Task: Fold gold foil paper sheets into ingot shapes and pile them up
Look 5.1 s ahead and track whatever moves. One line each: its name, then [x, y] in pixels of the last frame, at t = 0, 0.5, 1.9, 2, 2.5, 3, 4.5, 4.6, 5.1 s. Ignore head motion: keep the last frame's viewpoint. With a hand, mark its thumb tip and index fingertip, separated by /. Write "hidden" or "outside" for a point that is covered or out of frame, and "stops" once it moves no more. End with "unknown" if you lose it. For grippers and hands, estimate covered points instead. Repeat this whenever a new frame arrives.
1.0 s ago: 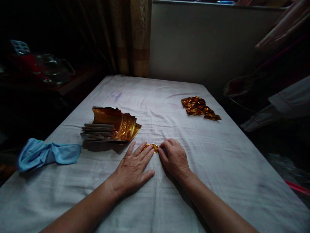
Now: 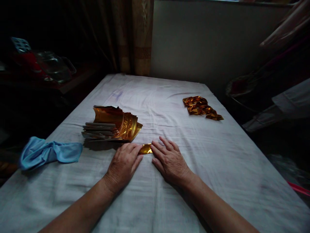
gold foil ingot: [147, 149] [149, 152] [151, 153] [152, 153] [151, 152] [155, 152] [150, 153] [150, 151] [152, 151]
left hand: [141, 156]/[143, 148] [146, 152]/[141, 156] [144, 167]/[146, 151] [144, 167]/[146, 151] [143, 165]/[145, 151] [153, 170]/[154, 152] [144, 154]/[141, 152] [143, 152]/[140, 150] [141, 149]/[144, 149]
right hand: [154, 158]/[150, 147] [152, 164]/[151, 150] [153, 170]/[158, 150] [152, 169]/[157, 148] [151, 165]/[156, 146] [154, 165]/[157, 146] [159, 156]/[154, 154] [160, 155]/[156, 154] [163, 154]/[159, 151]

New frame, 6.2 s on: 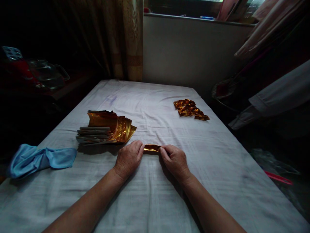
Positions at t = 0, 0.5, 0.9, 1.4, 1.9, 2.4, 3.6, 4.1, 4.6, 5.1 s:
right hand: [162, 148]/[158, 150] [160, 149]/[157, 153] [159, 150]/[157, 155] [158, 151]/[156, 157] [159, 150]/[157, 157] [160, 149]/[157, 153] [159, 151]/[156, 152] [157, 152]/[154, 155] [159, 152]/[158, 153] [163, 147]/[162, 152]

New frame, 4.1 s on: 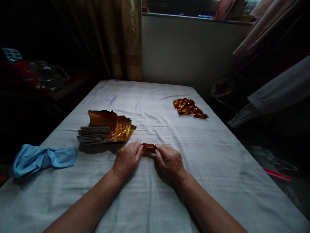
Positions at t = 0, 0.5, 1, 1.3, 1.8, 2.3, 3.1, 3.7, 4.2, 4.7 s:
gold foil ingot: [149, 148] [149, 144] [155, 145] [178, 131] [186, 118] [185, 115] stops
stack of gold foil sheets: [106, 127] [106, 127] [106, 127] [106, 127] [106, 127] [106, 127] [106, 127] [104, 128] [98, 130] [102, 129]
left hand: [141, 146]/[140, 150] [141, 146]/[142, 146] [141, 144]/[141, 146] [140, 143]/[140, 148] [141, 144]/[140, 147] [141, 144]/[140, 148] [105, 136]/[109, 136] [66, 122]/[84, 123] [67, 122]/[85, 120] [81, 124]/[92, 121]
right hand: [157, 150]/[154, 153] [158, 150]/[158, 151] [163, 145]/[162, 150] [185, 132]/[182, 132] [193, 118]/[192, 118] [192, 116]/[192, 116] [151, 124]/[148, 123] [125, 124]/[128, 117] [118, 123]/[113, 115] [116, 129]/[114, 131]

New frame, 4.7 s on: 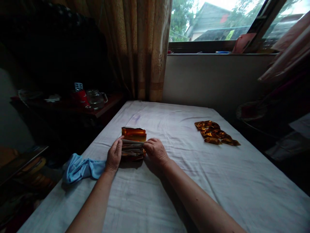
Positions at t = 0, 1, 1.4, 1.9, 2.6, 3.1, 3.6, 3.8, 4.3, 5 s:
gold foil sheet with white back: [133, 137] [164, 154] [174, 165] [173, 163] [172, 162] [171, 161] [176, 166] [179, 166] [175, 176] [184, 192]
left hand: [119, 140]/[124, 137] [150, 158]/[152, 147] [170, 175]/[173, 174] [163, 165]/[164, 157] [165, 170]/[161, 152] [160, 163]/[157, 151] [159, 164]/[161, 162] [160, 163]/[162, 160] [156, 163]/[158, 161] [182, 197]/[181, 178]
right hand: [143, 147]/[141, 148] [174, 164]/[173, 167] [189, 170]/[183, 164] [183, 160]/[180, 160] [191, 154]/[186, 152] [192, 157]/[187, 154] [199, 158]/[194, 156] [202, 162]/[196, 160] [199, 181]/[191, 181] [194, 174]/[185, 171]

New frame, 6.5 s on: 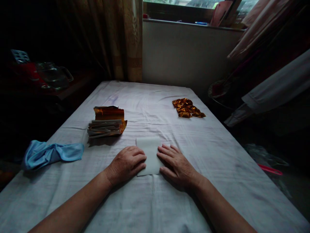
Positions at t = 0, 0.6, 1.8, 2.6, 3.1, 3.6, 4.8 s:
gold foil sheet with white back: [150, 156] [149, 153] [149, 148] [148, 144] [147, 143] [147, 143] [149, 144]
left hand: [145, 164]/[147, 161] [148, 177]/[148, 163] [139, 149]/[140, 136] [156, 168]/[156, 149] [155, 168]/[156, 148] [154, 167]/[156, 148] [154, 165]/[155, 149]
right hand: [160, 169]/[155, 156] [157, 171]/[152, 166] [158, 144]/[156, 147] [156, 140]/[156, 136] [158, 140]/[156, 139] [157, 141]/[154, 138] [163, 136]/[159, 136]

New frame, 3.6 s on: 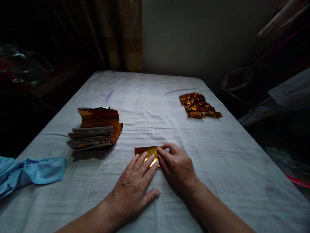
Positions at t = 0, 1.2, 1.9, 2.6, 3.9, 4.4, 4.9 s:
left hand: [157, 190]/[160, 164] [157, 187]/[158, 164] [158, 188]/[158, 163] [156, 190]/[161, 168] [133, 188]/[140, 170] [139, 181]/[143, 169] [140, 166]/[144, 150]
right hand: [161, 154]/[156, 149] [169, 147]/[164, 146] [163, 164]/[163, 164] [161, 176]/[160, 159] [137, 177]/[140, 153] [148, 176]/[151, 152] [150, 175]/[152, 153]

